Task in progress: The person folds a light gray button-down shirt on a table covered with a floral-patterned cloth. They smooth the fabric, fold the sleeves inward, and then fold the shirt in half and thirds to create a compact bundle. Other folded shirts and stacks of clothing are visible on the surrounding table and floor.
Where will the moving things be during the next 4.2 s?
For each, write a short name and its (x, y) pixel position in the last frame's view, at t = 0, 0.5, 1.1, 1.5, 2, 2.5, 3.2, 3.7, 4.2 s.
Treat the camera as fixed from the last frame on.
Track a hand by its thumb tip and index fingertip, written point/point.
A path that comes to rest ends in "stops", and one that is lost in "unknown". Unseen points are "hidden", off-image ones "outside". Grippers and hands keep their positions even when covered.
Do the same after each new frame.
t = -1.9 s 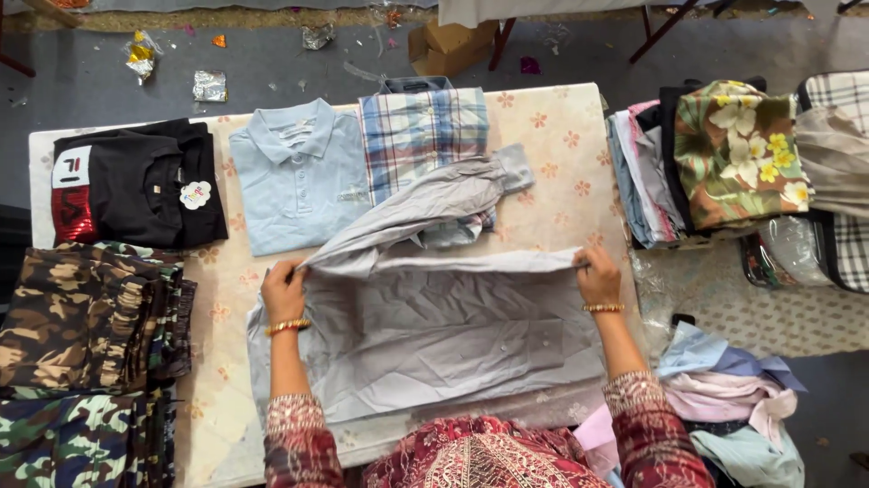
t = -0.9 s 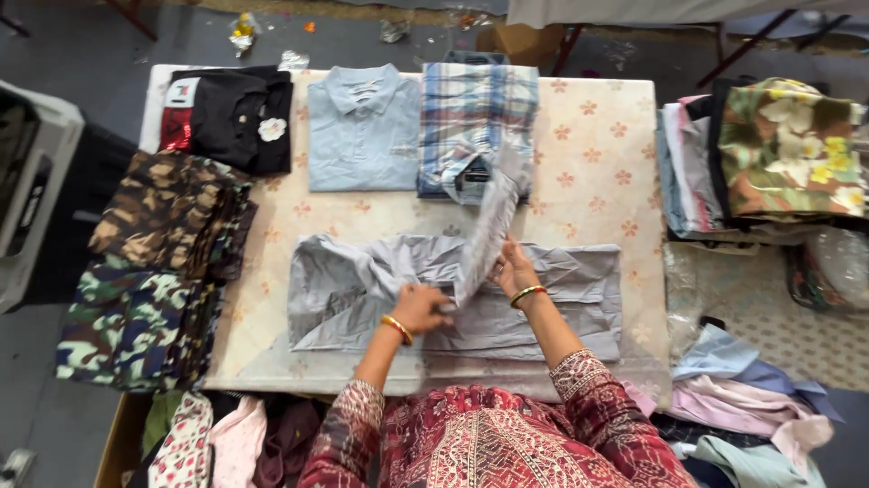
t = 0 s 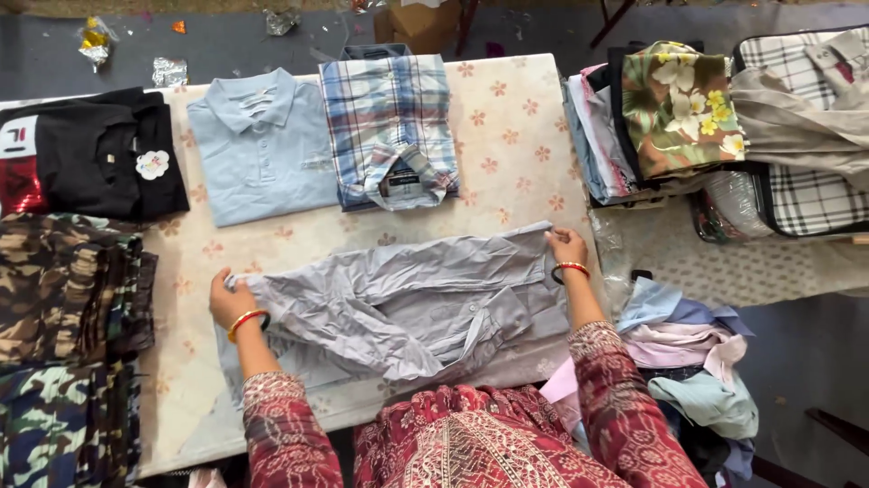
light gray button-down shirt: (407, 309) (402, 303) (409, 291) (404, 291) (402, 288) (392, 293) (384, 299) (403, 292) (397, 295)
left hand: (240, 280)/(225, 269) (216, 292)/(210, 277) (205, 295)/(200, 280) (202, 289)/(204, 276) (224, 283)/(202, 267) (254, 301)/(232, 262) (364, 278)/(351, 246) (298, 276)/(270, 251) (208, 292)/(200, 267)
right hand: (547, 233)/(557, 229) (549, 214)/(557, 204) (540, 220)/(551, 206) (546, 205)/(551, 193) (536, 226)/(557, 201) (533, 246)/(551, 221) (386, 292)/(377, 262) (520, 235)/(535, 209) (527, 229)/(541, 209)

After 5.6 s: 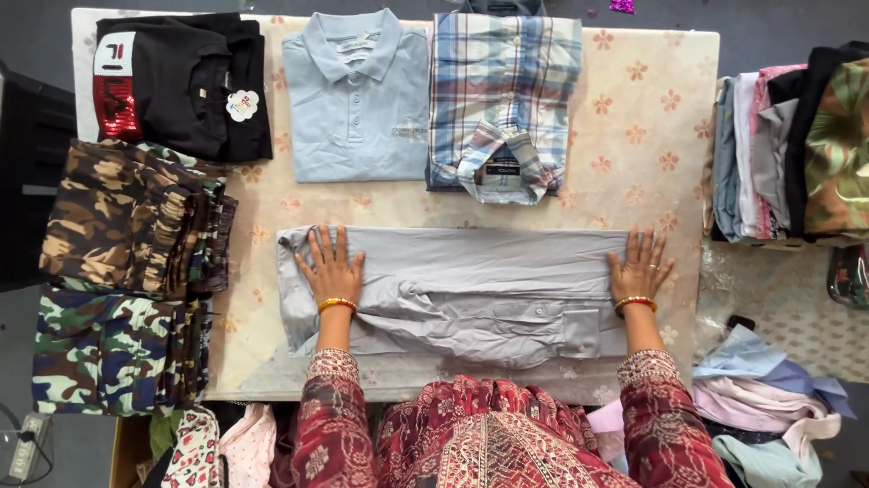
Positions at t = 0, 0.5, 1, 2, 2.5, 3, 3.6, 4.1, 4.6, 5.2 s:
light gray button-down shirt: (464, 291) (466, 290) (484, 298) (466, 297) (467, 286) (471, 293) (469, 294) (463, 298) (455, 300) (443, 291)
left hand: (362, 252)/(340, 224) (350, 281)/(361, 263) (338, 304)/(353, 264) (346, 256)/(337, 248) (352, 251)/(350, 246) (431, 254)/(433, 238) (410, 291)/(418, 281) (408, 268)/(407, 265) (421, 282)/(429, 274) (434, 298)/(432, 282)
right hand: (608, 252)/(636, 226) (551, 332)/(550, 301) (610, 372)/(596, 341) (629, 260)/(644, 252) (628, 257)/(642, 247) (599, 259)/(610, 236) (546, 271)/(556, 247) (449, 317)/(446, 300) (406, 345)/(400, 321) (471, 308)/(471, 296)

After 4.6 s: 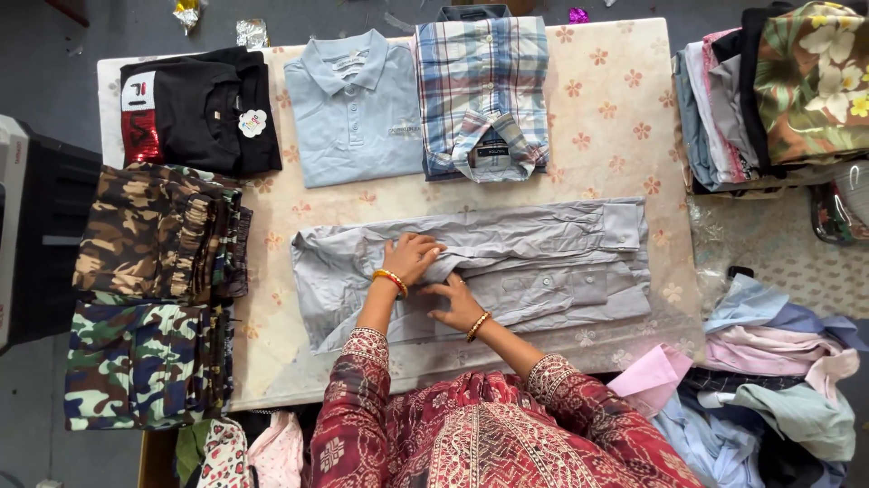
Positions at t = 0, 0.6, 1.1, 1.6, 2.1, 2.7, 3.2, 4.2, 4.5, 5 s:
light gray button-down shirt: (471, 268) (459, 260) stops
left hand: (437, 253)/(443, 249) (452, 264)/(448, 249) (452, 264)/(457, 262) (450, 267)/(463, 258) (445, 281)/(465, 268) (450, 275)/(477, 243) stops
right hand: (430, 317)/(421, 294) (487, 276)/(486, 263) (612, 225)/(635, 213) (603, 228)/(612, 226) (620, 209)/(638, 200) (617, 233)/(627, 218) (611, 244)/(638, 213) (620, 226)/(647, 197) (632, 225)/(643, 207) (620, 219)/(634, 197)

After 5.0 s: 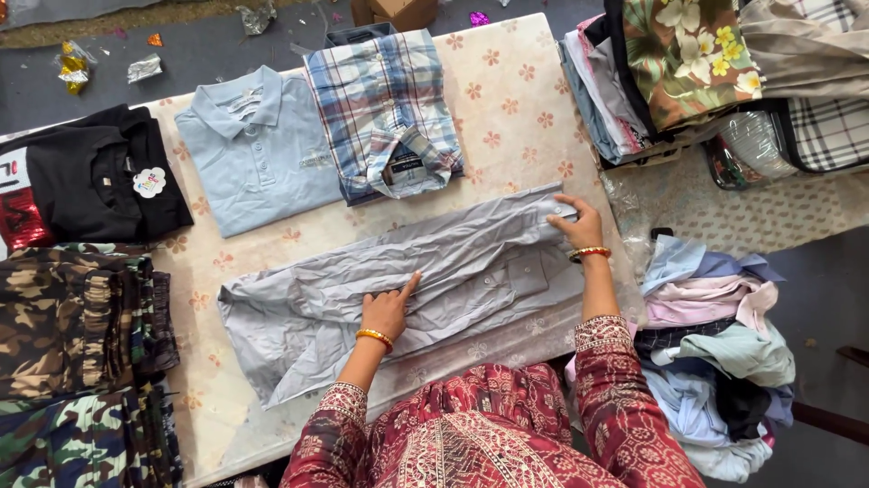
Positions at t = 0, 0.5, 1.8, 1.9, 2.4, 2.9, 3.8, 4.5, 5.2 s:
light gray button-down shirt: (401, 287) (401, 285) (409, 293) (408, 296) (412, 297) (416, 289) (420, 291) (412, 298) (410, 297)
left hand: (401, 307)/(418, 272) (399, 307)/(417, 271) (347, 274)/(331, 251) (400, 274)/(399, 245) (331, 282)/(304, 258) (386, 269)/(373, 240) (262, 313)/(257, 299) (253, 304)/(245, 305) (234, 318)/(205, 298)
right hand: (547, 220)/(556, 198) (555, 215)/(573, 175) (496, 234)/(507, 206) (443, 262)/(437, 236) (503, 226)/(515, 195) (417, 273)/(410, 241) (503, 229)/(514, 194) (543, 212)/(552, 191) (543, 204)/(563, 183)

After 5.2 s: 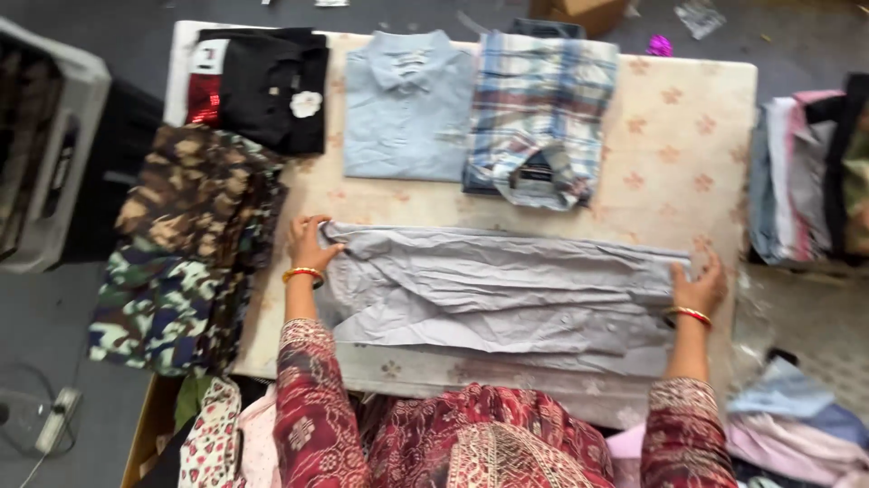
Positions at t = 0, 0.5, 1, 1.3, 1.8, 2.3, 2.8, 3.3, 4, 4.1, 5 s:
light gray button-down shirt: (500, 296) (510, 293) (513, 282) (512, 284) (509, 284) (509, 285) (516, 287) (510, 277) (499, 280) (500, 282) (469, 275)
left hand: (342, 247)/(327, 220) (333, 222)/(342, 216) (414, 242)/(401, 210) (406, 235)/(387, 205) (342, 222)/(351, 216) (340, 219)/(342, 218) (442, 262)/(439, 229) (398, 232)/(382, 205) (401, 325)/(388, 300) (391, 318)/(375, 295) (614, 311)/(656, 287)
right hand: (675, 263)/(709, 250) (689, 248)/(709, 241) (626, 259)/(646, 233) (630, 259)/(653, 233) (631, 257)/(651, 231) (632, 257)/(654, 231) (618, 267)/(633, 238) (620, 257)/(647, 231) (580, 313)/(592, 283) (600, 307)/(608, 285) (657, 272)/(674, 269)

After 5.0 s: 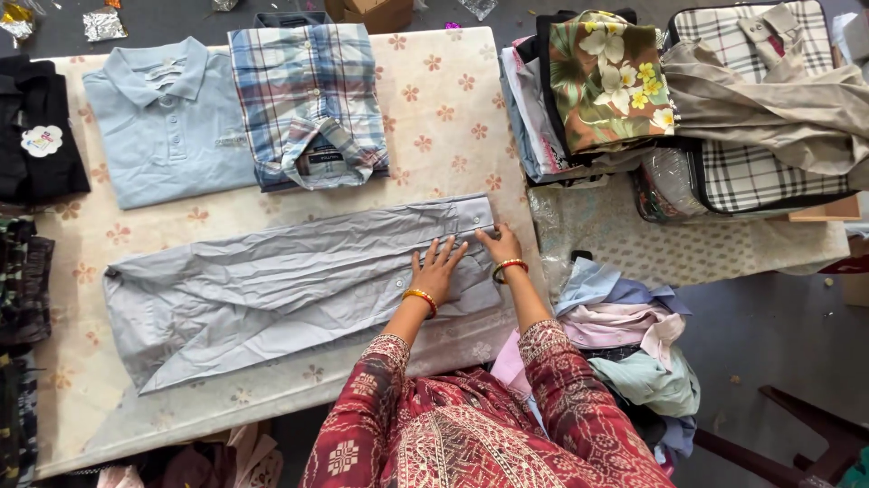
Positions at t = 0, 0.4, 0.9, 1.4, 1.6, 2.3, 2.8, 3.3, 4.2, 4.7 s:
light gray button-down shirt: (301, 287) (300, 287) (292, 302) (314, 296) (310, 293) (335, 286) (329, 290) (324, 294) (320, 307) (337, 302)
left hand: (443, 277)/(466, 243) (443, 277)/(464, 236) (390, 268)/(406, 257) (422, 274)/(425, 259) (420, 283)/(429, 272) (250, 347)/(230, 331) (252, 330)/(239, 321) (273, 324)/(253, 295) (301, 281)/(312, 239) (208, 304)/(202, 283)
right hand: (475, 232)/(491, 226) (468, 241)/(480, 220) (413, 275)/(412, 243) (502, 262)/(509, 247) (485, 278)/(490, 265) (443, 298)/(443, 267) (457, 301)/(461, 267) (452, 286)/(456, 263) (472, 273)/(471, 259) (503, 273)/(506, 249)

